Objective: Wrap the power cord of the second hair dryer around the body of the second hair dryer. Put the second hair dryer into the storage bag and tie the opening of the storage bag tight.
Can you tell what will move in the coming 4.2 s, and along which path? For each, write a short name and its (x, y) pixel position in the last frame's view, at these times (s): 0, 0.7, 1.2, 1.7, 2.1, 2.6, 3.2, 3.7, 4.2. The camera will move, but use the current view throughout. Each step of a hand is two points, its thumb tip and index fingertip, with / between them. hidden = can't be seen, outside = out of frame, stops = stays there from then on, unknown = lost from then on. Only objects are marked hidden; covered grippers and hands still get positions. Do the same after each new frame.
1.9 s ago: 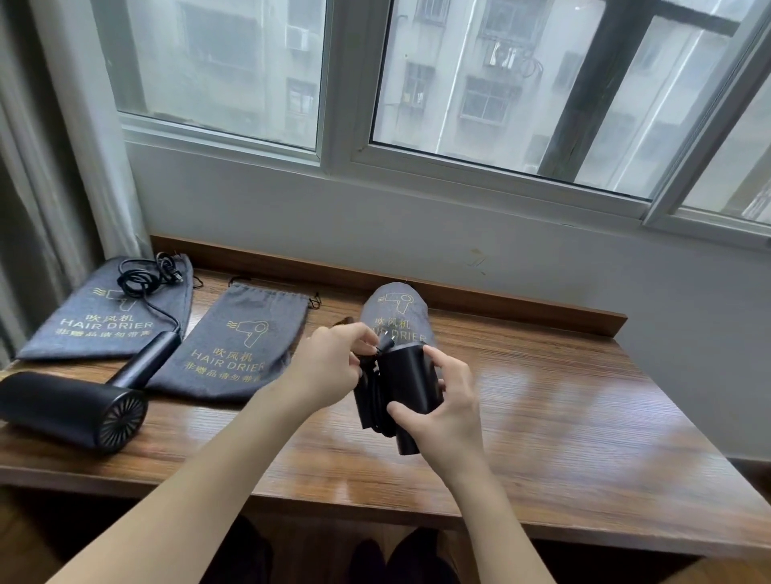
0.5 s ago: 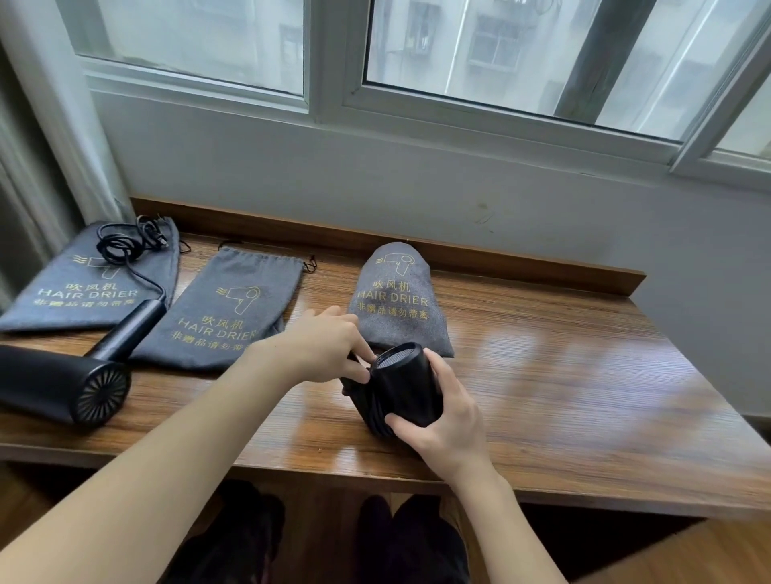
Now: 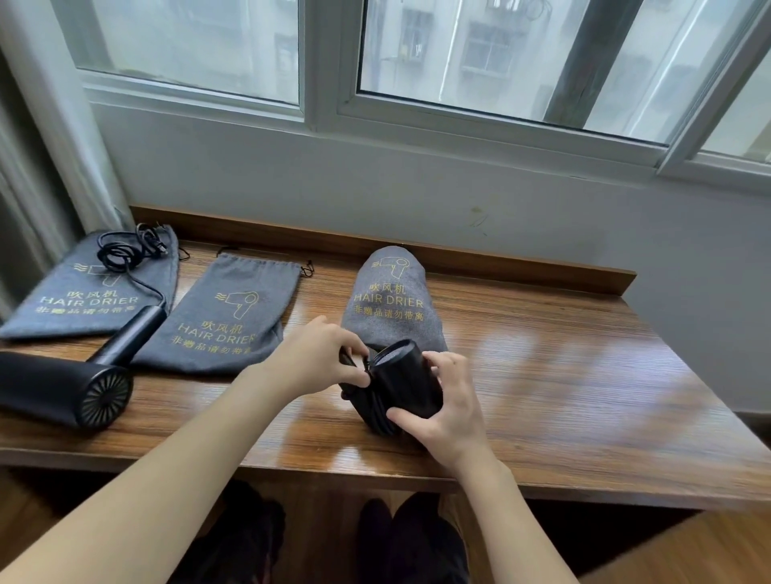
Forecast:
black hair dryer with cord: (399, 384) (391, 374) (380, 376) (360, 390) (348, 396) (362, 386) (386, 389) (403, 395) (408, 398)
gray drawstring storage bag: (228, 313) (228, 313) (228, 313) (228, 313) (228, 313) (246, 331) (256, 351) (265, 367) (259, 361)
left hand: (373, 379)/(372, 355) (362, 369)/(356, 327) (350, 367)/(343, 328) (337, 368)/(348, 339) (340, 380)/(360, 352) (286, 343)/(276, 330) (256, 344)/(271, 338) (262, 391)/(300, 352) (331, 378)/(337, 368)
right hand: (390, 411)/(418, 355) (390, 403)/(410, 342) (374, 408)/(385, 337) (353, 433)/(353, 342) (342, 435)/(348, 343) (353, 421)/(370, 339) (378, 425)/(394, 346) (395, 433)/(410, 350) (399, 436)/(413, 363)

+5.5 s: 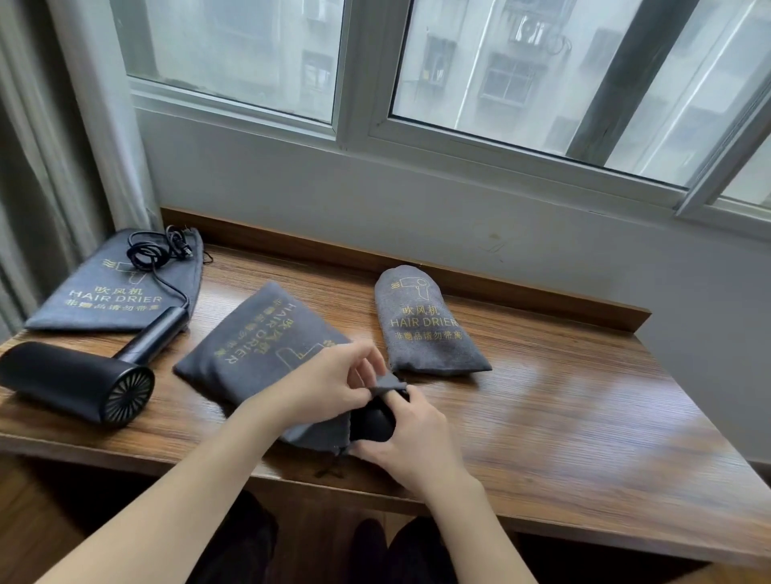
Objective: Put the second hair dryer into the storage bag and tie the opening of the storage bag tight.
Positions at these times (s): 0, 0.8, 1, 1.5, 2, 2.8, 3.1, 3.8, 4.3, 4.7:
black hair dryer with cord: (373, 420) (387, 415) (385, 419) (367, 415) (356, 399) (370, 390) (374, 406) hidden hidden hidden
gray drawstring storage bag: (279, 359) (323, 346) (322, 344) (349, 339) (360, 336) (346, 331) (343, 337) (363, 340) (363, 348) (360, 355)
left hand: (364, 392)/(381, 378) (353, 401)/(370, 395) (364, 397)/(373, 393) (362, 456)/(356, 370) (346, 408)/(335, 374) (337, 368)/(347, 359) (356, 397)/(355, 370) (376, 405)/(369, 365) (336, 392)/(341, 357) (329, 414)/(319, 369)
right hand: (346, 446)/(374, 401) (364, 436)/(398, 373) (387, 452)/(404, 367) (371, 434)/(404, 397) (381, 405)/(407, 381) (394, 389)/(402, 388) (394, 387)/(399, 390) (387, 402)/(382, 399) (414, 419)/(422, 407) (405, 437)/(422, 414)

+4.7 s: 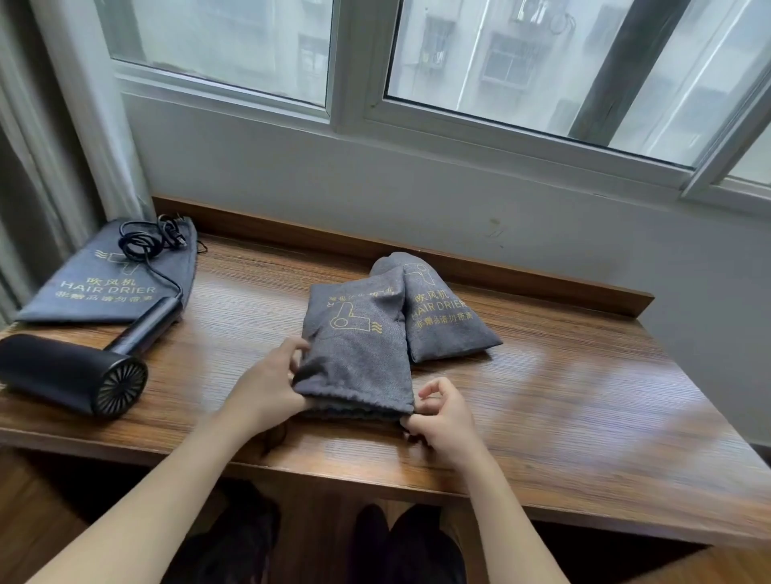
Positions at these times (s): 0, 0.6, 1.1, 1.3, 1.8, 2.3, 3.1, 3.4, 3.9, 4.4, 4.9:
gray drawstring storage bag: (355, 343) (354, 341) (354, 335) (353, 332) (353, 326) (354, 330) (350, 326) (351, 325) (347, 310) (350, 320) (349, 328)
left hand: (325, 403)/(315, 358) (275, 400)/(271, 382) (320, 372)/(303, 403) (323, 365)/(324, 380) (268, 349)/(267, 356) (349, 376)/(356, 417) (309, 367)/(317, 369) (308, 356)/(318, 362) (385, 332)/(389, 343) (359, 392)/(362, 372) (341, 400)/(343, 397)
right hand: (403, 425)/(420, 402) (438, 395)/(441, 394) (406, 389)/(399, 422) (407, 379)/(396, 387) (441, 385)/(439, 386) (386, 379)/(366, 402) (407, 380)/(406, 383) (414, 374)/(405, 376) (346, 369)/(339, 375) (368, 365)/(358, 372) (374, 365)/(369, 364)

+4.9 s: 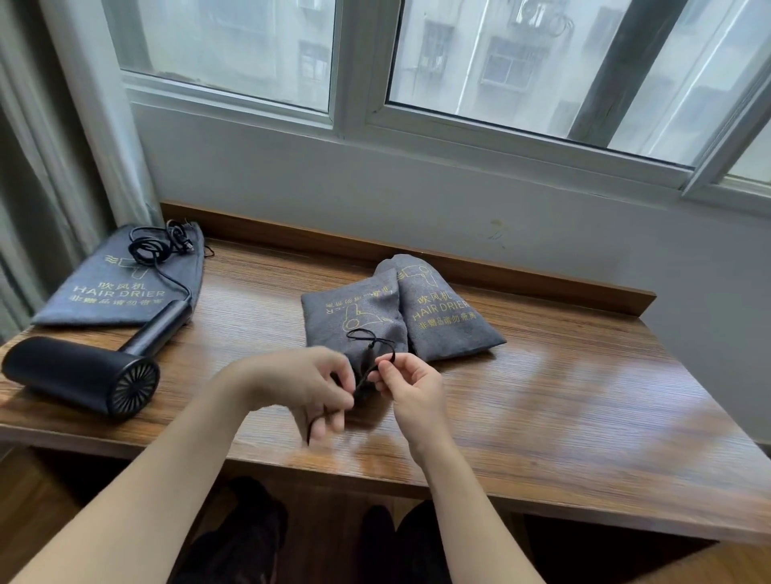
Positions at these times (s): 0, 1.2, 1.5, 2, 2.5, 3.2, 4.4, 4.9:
left hand: (348, 398)/(350, 395) (369, 380)/(368, 388) (361, 388)/(356, 383) (343, 324)/(327, 342) (307, 376)/(279, 381) (343, 379)/(342, 382) (382, 349)/(381, 353) (357, 360)/(358, 363)
right hand: (379, 364)/(375, 363) (372, 377)/(367, 380) (376, 377)/(372, 380) (373, 373)/(371, 376) (372, 378)/(369, 380) (375, 375)/(366, 380) (350, 383)/(348, 390) (368, 364)/(356, 371)

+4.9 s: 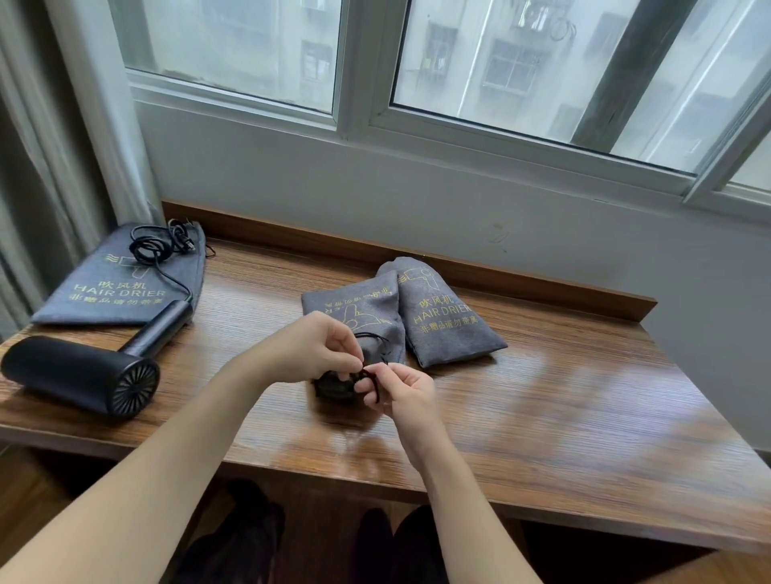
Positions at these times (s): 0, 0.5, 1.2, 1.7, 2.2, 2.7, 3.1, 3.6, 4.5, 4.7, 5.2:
left hand: (360, 364)/(360, 367) (357, 377)/(361, 380) (383, 369)/(347, 394) (361, 360)/(342, 384) (346, 363)/(337, 382) (333, 379)/(324, 398) (326, 375)/(309, 399) (352, 348)/(342, 367) (400, 382)/(384, 369) (389, 395)/(386, 378) (378, 373)/(380, 370)
right hand: (370, 368)/(359, 375) (380, 371)/(372, 371) (359, 393)/(357, 381) (362, 387)/(373, 377) (384, 377)/(387, 373) (380, 379)/(381, 392) (379, 386)/(380, 390) (374, 377)/(372, 363) (395, 394)/(394, 406) (393, 401)/(394, 413) (399, 387)/(397, 387)

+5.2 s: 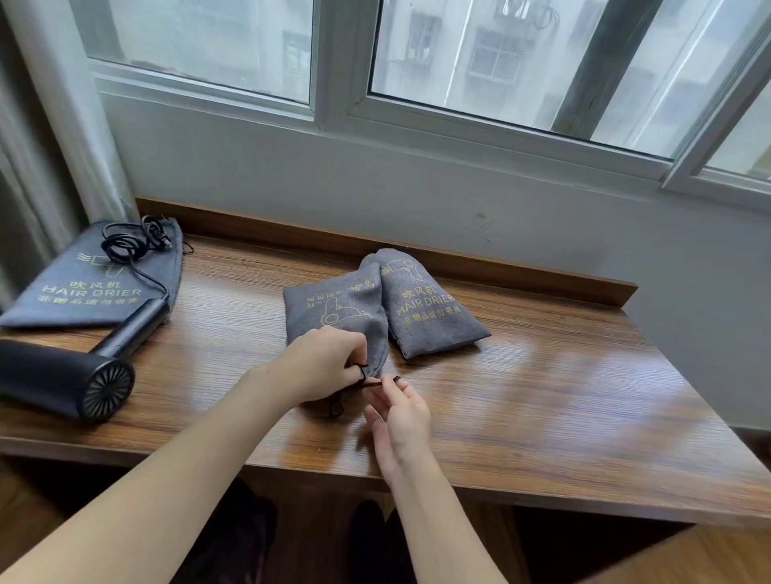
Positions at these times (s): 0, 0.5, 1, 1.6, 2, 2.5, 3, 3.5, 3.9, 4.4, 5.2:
left hand: (359, 366)/(362, 362) (347, 363)/(357, 350) (366, 359)/(371, 341) (312, 372)/(317, 383) (363, 384)/(359, 376) (355, 378)/(353, 383) (380, 371)/(351, 382) (362, 366)/(354, 379) (357, 370)/(353, 381) (334, 372)/(327, 386) (335, 378)/(327, 392)
right hand: (381, 378)/(379, 378) (359, 362)/(354, 365) (349, 370)/(349, 383) (363, 365)/(359, 381) (361, 365)/(354, 383) (362, 366)/(351, 373) (369, 399)/(348, 382) (353, 394)/(346, 376) (346, 395)/(356, 374) (367, 389)/(364, 381) (360, 392)/(364, 393)

